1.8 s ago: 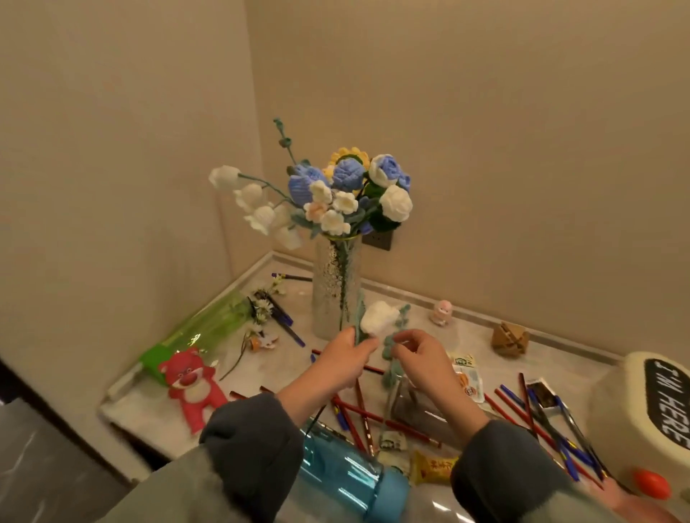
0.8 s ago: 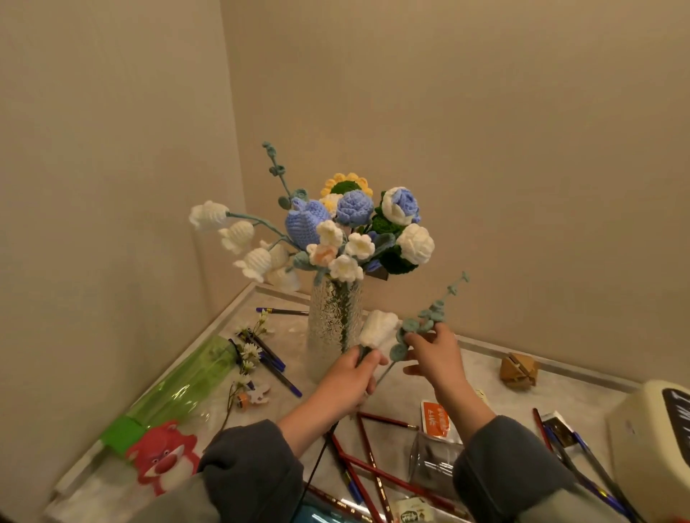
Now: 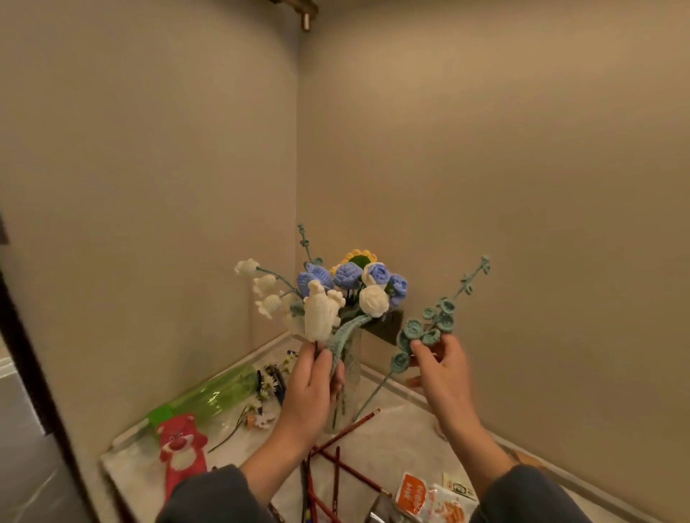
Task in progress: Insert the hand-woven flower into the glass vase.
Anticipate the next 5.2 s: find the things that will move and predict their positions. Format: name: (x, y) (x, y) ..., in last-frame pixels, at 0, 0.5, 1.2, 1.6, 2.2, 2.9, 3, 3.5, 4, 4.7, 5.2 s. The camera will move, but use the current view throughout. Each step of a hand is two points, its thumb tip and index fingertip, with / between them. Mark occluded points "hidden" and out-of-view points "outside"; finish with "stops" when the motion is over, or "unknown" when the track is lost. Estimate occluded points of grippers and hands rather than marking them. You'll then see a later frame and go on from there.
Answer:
white crocheted tulip: (319, 340) (311, 382) (345, 326) (330, 321) (316, 311) (296, 197) (297, 179) (313, 145) (333, 166) (359, 192) (370, 206)
green crocheted eucalyptus sprig: (429, 327) (440, 313) (440, 269) (400, 276) (398, 302) stops
left hand: (328, 351)/(338, 361) (338, 368)/(329, 396) (353, 304)/(373, 304) (343, 301)/(367, 304) (340, 296)/(339, 327) (303, 199)/(307, 204) (306, 185)/(312, 186) (318, 143)/(318, 135) (322, 179)/(318, 177) (354, 212)/(355, 205) (354, 233)/(363, 225)
right hand: (414, 337)/(416, 334) (422, 327)/(427, 323) (417, 281)/(422, 277) (390, 298)/(385, 291) (362, 350)/(362, 361) (312, 254)/(308, 253) (313, 233)/(308, 232) (318, 186)/(316, 183) (335, 200)/(334, 200) (362, 225)/(361, 228) (368, 242)/(367, 244)

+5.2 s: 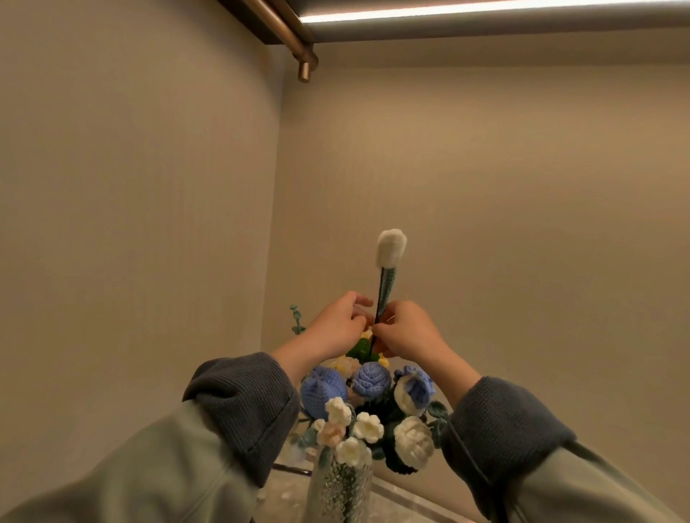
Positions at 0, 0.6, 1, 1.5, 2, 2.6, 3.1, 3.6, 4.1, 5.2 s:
white crocheted tulip: (386, 286) (387, 294) (373, 313) (370, 322) outside stops
glass vase with crocheted bouquet: (341, 490) (341, 490) (341, 490) (341, 490) (341, 490) (341, 490) (341, 490) (335, 499) (408, 504) outside
left hand: (362, 317)/(369, 304) (350, 369)/(359, 362) (351, 368)/(354, 364) (368, 329)/(363, 323) (370, 348)/(362, 302) (364, 502)/(378, 486) (327, 516)/(326, 492) (316, 477)/(321, 454) (385, 472)/(396, 450) outside
right hand: (378, 327)/(378, 330) (379, 342)/(382, 341) (365, 361)/(373, 362) (371, 359)/(371, 356) (405, 317)/(413, 281) outside (363, 518)/(379, 460) (325, 483)/(341, 440) (396, 485)/(419, 446) outside

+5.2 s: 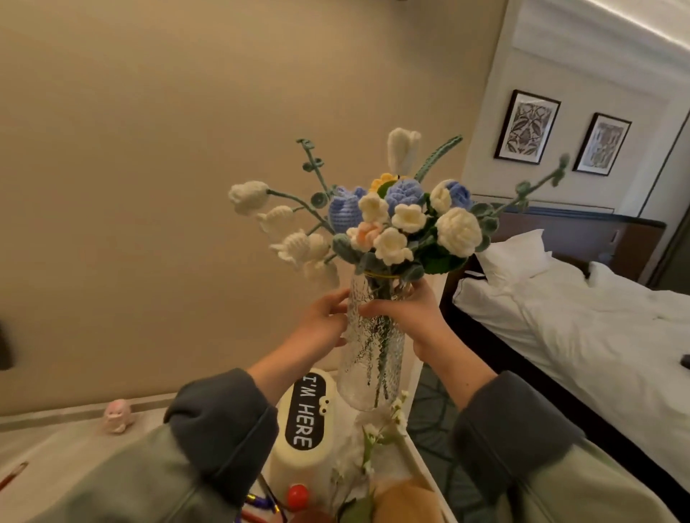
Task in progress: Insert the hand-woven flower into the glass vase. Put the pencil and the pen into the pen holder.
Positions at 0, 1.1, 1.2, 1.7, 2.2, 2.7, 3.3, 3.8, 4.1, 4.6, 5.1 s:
glass vase with crocheted bouquet: (376, 329) (359, 368) (359, 368) (359, 361) (358, 359) (368, 352) stops
left hand: (349, 319)/(360, 286) (345, 356)/(356, 330) (347, 355)/(355, 329) (350, 353)/(354, 322) (337, 349)/(329, 330) (258, 380)/(266, 360) (93, 466)/(111, 437) outside outside/(90, 516) outside outside
right hand: (358, 311)/(383, 274) (351, 344)/(366, 321) (351, 345)/(365, 321) (349, 341)/(363, 317) (362, 339)/(385, 326) (295, 362)/(296, 344) (150, 434)/(157, 413) outside outside/(100, 515) outside/(308, 516) outside

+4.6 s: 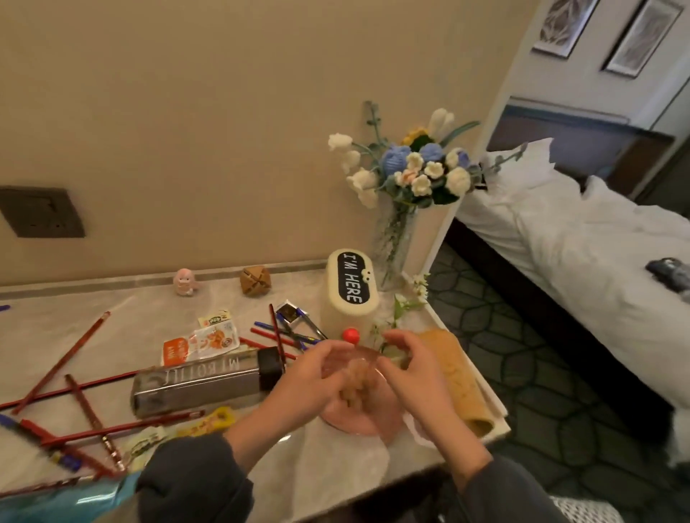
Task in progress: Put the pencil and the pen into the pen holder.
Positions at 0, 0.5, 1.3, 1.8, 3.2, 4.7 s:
tan pen holder: (458, 377) (451, 384) (349, 321) (80, 286) (98, 274) (98, 274)
red pencil: (63, 361) (63, 361) (63, 361) (63, 361) (67, 342) outside
red pencil: (94, 423) (94, 423) (94, 423) (94, 423) (94, 423) outside
left hand: (353, 371)/(357, 350) (436, 395)/(420, 370) (366, 336)/(309, 305) (103, 304)/(43, 280) (48, 356)/(36, 335) outside
right hand: (376, 362)/(376, 338) (443, 382)/(458, 370) (340, 371)/(362, 294) (78, 341)/(113, 263) (73, 376)/(88, 373) outside

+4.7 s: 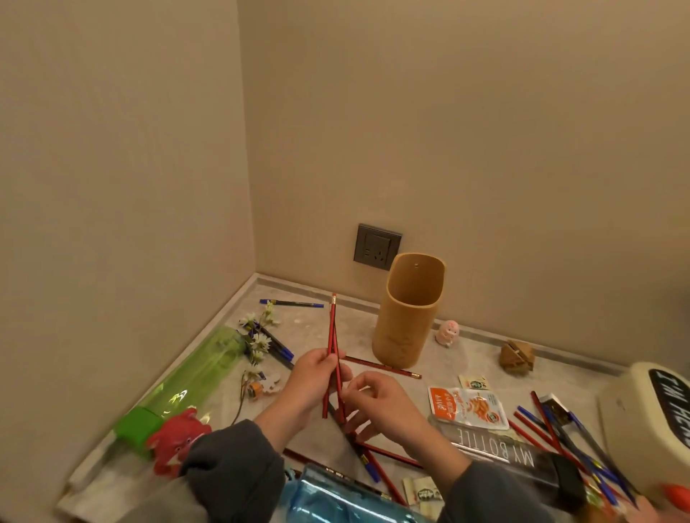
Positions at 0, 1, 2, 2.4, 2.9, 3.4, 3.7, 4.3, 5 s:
red pencil: (330, 350) (357, 323) (456, 249) (476, 250) (453, 283) (443, 289) stops
red pencil: (337, 364) (362, 330) (444, 258) (457, 258) (437, 290) (432, 296) stops
red pencil: (381, 367) (374, 377) (446, 264) (457, 264) (439, 292) stops
red pencil: (390, 455) (390, 455) (390, 455) (390, 455) (390, 455) (390, 455) (376, 451) (371, 379) (332, 408)
red pencil: (383, 474) (383, 474) (383, 474) (383, 474) (383, 474) (383, 474) (383, 474) (383, 474) (371, 465)
left hand: (331, 355)/(345, 354) (347, 345)/(360, 348) (434, 269)/(444, 262) (449, 269)/(452, 263) (416, 301)/(419, 279) (378, 367)/(391, 352) (356, 424)/(371, 408) (337, 375)/(370, 405) (333, 386)/(350, 397)
right hand: (341, 389)/(345, 395) (393, 379)/(391, 380) (438, 248)/(432, 261) (451, 253)/(446, 264) (425, 293)/(418, 298) (389, 392)/(387, 385) (384, 447)/(384, 442) (374, 379)/(372, 369) (363, 463)/(375, 460)

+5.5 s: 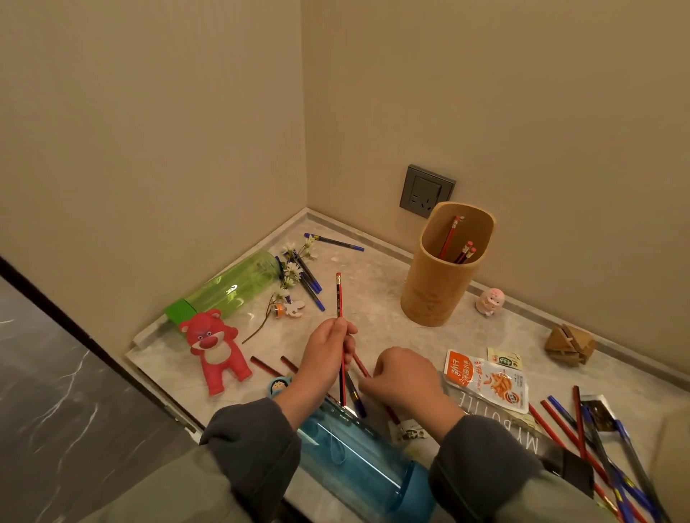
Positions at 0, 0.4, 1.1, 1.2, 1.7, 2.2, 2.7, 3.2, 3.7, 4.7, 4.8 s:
red pencil: (341, 338) (339, 304) (313, 303) (310, 305) (312, 307) (351, 293) (416, 278) (461, 185) (506, 148) (480, 244) hidden
red pencil: (374, 386) (371, 335) (320, 299) (317, 301) (321, 302) (362, 293) (422, 279) (465, 186) (513, 147) (488, 244) hidden
pair of red pencils: (310, 386) (310, 386) (310, 386) (310, 386) (315, 387) (349, 346) (407, 321) (492, 191) (528, 137) (483, 247) hidden
left hand: (342, 318)/(357, 332) (342, 296)/(357, 305) (310, 317)/(326, 325) (307, 319)/(323, 327) (310, 322)/(327, 330) (343, 307)/(354, 316) (406, 296)/(407, 310) (452, 207)/(460, 227) (503, 163)/(504, 174) (471, 243)/(480, 229) (491, 263)/(506, 249)
right hand: (361, 380)/(378, 386) (370, 322)/(357, 327) (323, 397)/(328, 383) (321, 402)/(328, 386) (326, 393)/(339, 386) (358, 353)/(357, 345) (415, 322)/(419, 301) (490, 175)/(462, 197) (509, 146)/(496, 165) (512, 265)/(511, 246) (538, 290)/(533, 272)

